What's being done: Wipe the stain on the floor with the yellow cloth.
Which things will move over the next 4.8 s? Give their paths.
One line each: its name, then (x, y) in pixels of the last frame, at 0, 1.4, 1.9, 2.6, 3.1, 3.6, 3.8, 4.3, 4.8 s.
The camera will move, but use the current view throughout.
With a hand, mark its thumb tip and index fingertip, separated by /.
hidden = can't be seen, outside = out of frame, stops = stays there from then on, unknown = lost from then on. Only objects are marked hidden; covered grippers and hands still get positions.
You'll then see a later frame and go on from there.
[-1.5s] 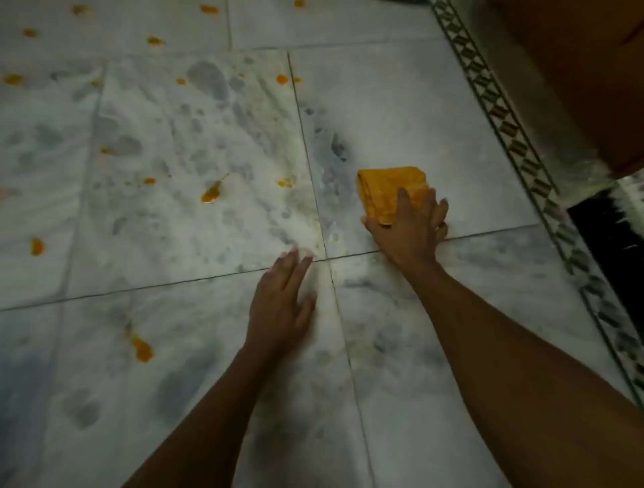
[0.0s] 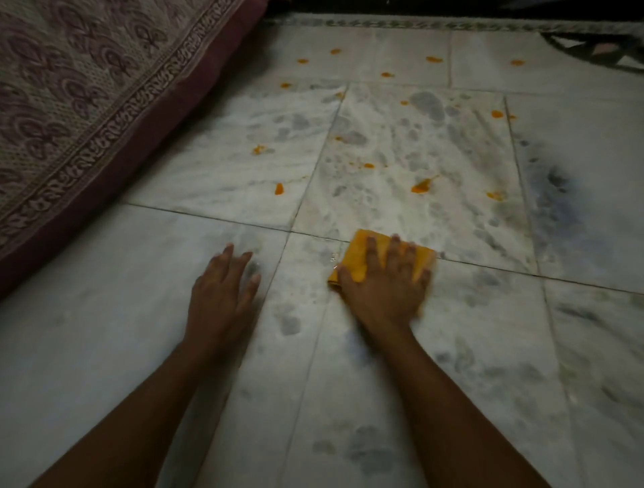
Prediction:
yellow cloth: (383, 265) (368, 230) (332, 213) (273, 223) (257, 209) (250, 202) (273, 153) (281, 137) (267, 122)
left hand: (254, 277)/(247, 252) (203, 235)/(184, 222) (198, 233)/(183, 219) (183, 217)/(176, 201) (184, 216)/(175, 197) (177, 204)/(173, 197) (188, 185)/(181, 170) (185, 185)/(178, 166) (183, 183)/(177, 166)
right hand: (340, 270)/(370, 239) (325, 225)/(361, 208) (291, 216)/(323, 195) (244, 246)/(262, 211) (233, 235)/(243, 199) (225, 225)/(237, 192) (240, 159)/(265, 141) (252, 139)/(276, 125) (236, 127)/(260, 114)

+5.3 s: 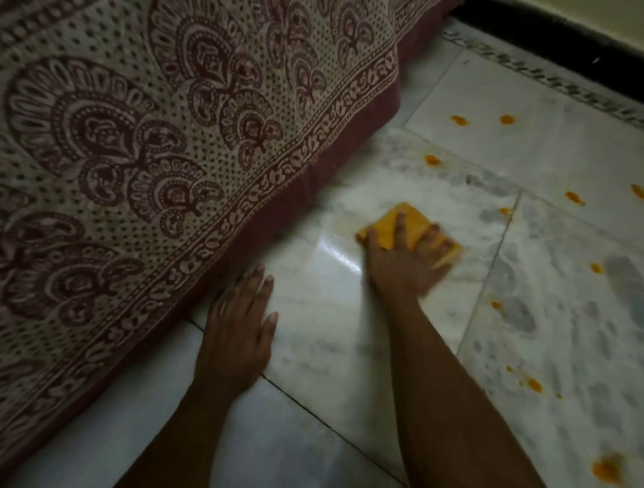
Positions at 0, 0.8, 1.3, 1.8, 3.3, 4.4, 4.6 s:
yellow cloth: (409, 240) (486, 299) (475, 280) (471, 237) (424, 157) (460, 187) (508, 190)
left hand: (271, 315)/(268, 278) (343, 256)/(342, 228) (340, 254)/(340, 223) (341, 256)/(342, 224) (320, 234)/(320, 213) (406, 208)/(408, 181) (406, 209)/(407, 180)
right hand: (367, 233)/(399, 214) (452, 294)/(488, 273) (439, 280)/(479, 261) (438, 233)/(472, 215) (395, 158)/(418, 147) (434, 193)/(452, 170) (475, 187)/(506, 174)

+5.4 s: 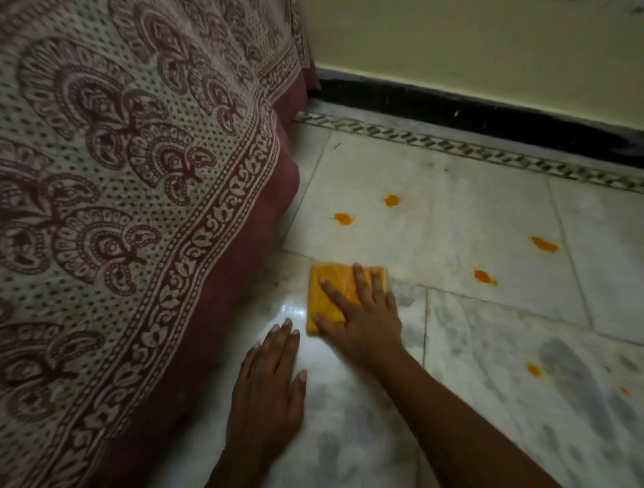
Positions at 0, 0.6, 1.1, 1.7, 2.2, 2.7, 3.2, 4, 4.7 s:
yellow cloth: (347, 300) (395, 262) (386, 236) (382, 207) (379, 205) (392, 214) (411, 249) (428, 217) (394, 178)
left hand: (301, 375)/(295, 335) (316, 291)/(308, 264) (318, 289)/(308, 260) (317, 290)/(308, 258) (317, 291)/(300, 257) (316, 287)/(301, 257) (321, 289)/(321, 262) (352, 253)/(347, 230) (352, 250)/(347, 229)
right hand: (319, 319)/(328, 278) (370, 275)/(385, 244) (360, 244)/(378, 219) (350, 208)/(374, 194) (347, 210)/(368, 191) (357, 218)/(379, 201) (377, 251)/(395, 229) (401, 223)/(417, 201) (365, 178)/(385, 167)

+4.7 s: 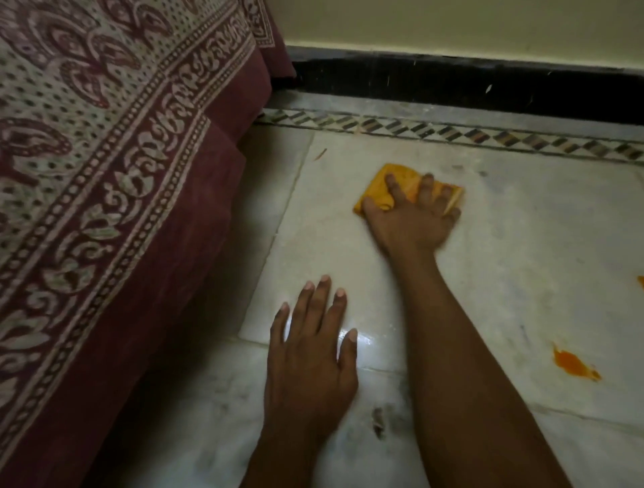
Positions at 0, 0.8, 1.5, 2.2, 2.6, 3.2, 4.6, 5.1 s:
yellow cloth: (408, 197) (444, 223) (444, 327) (568, 328) (623, 384) outside outside (467, 416)
left hand: (348, 333)/(339, 292) (349, 335)/(341, 293) (352, 337)/(341, 294) outside/(422, 424) outside/(421, 415) outside/(424, 418) outside outside
right hand: (363, 202)/(392, 180) (401, 225)/(432, 202) (403, 342)/(418, 292) (513, 327)/(539, 292) (562, 391)/(589, 340) (584, 421)/(620, 372) outside (430, 428)/(426, 368)

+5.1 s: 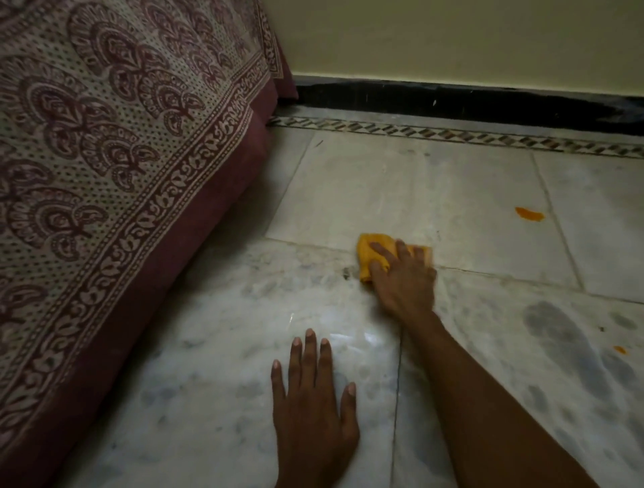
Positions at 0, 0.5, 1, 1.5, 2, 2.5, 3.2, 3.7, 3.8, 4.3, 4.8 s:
yellow cloth: (393, 261) (415, 269) (440, 287) (477, 339) (469, 370) (493, 440) outside outside outside outside outside
left hand: (350, 391)/(324, 345) (350, 389)/(324, 344) (348, 388)/(322, 345) (351, 396)/(325, 350) (364, 484)/(342, 415) outside/(340, 418) outside/(343, 423) outside outside outside outside
right hand: (371, 261)/(374, 242) (381, 279)/(398, 251) (402, 293)/(423, 265) (432, 344)/(454, 310) (425, 379)/(444, 337) (441, 448)/(464, 393) outside outside outside outside outside

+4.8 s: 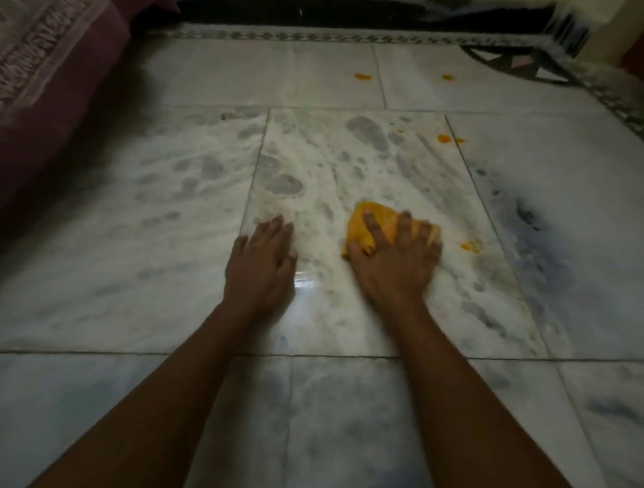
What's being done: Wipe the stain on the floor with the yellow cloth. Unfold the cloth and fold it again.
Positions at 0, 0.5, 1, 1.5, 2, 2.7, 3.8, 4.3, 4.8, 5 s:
yellow cloth: (390, 235) (409, 225) (429, 243) (423, 243) (410, 222) (397, 245) (388, 212) (447, 243) (444, 222) (446, 211)
left hand: (293, 253)/(289, 225) (292, 248)/(289, 223) (293, 247)/(290, 221) (292, 248)/(289, 224) (291, 248)/(288, 221) (286, 246)/(280, 220) (287, 241)/(280, 215) (472, 244)/(454, 220) (436, 186)/(392, 206) (425, 183)/(386, 203)
right hand: (350, 246)/(370, 213) (371, 237)/(393, 208) (386, 254)/(411, 222) (381, 253)/(406, 220) (371, 232)/(395, 202) (370, 265)/(387, 228) (377, 194)/(373, 186) (511, 199)/(421, 205) (524, 162)/(467, 173) (538, 139)/(460, 161)

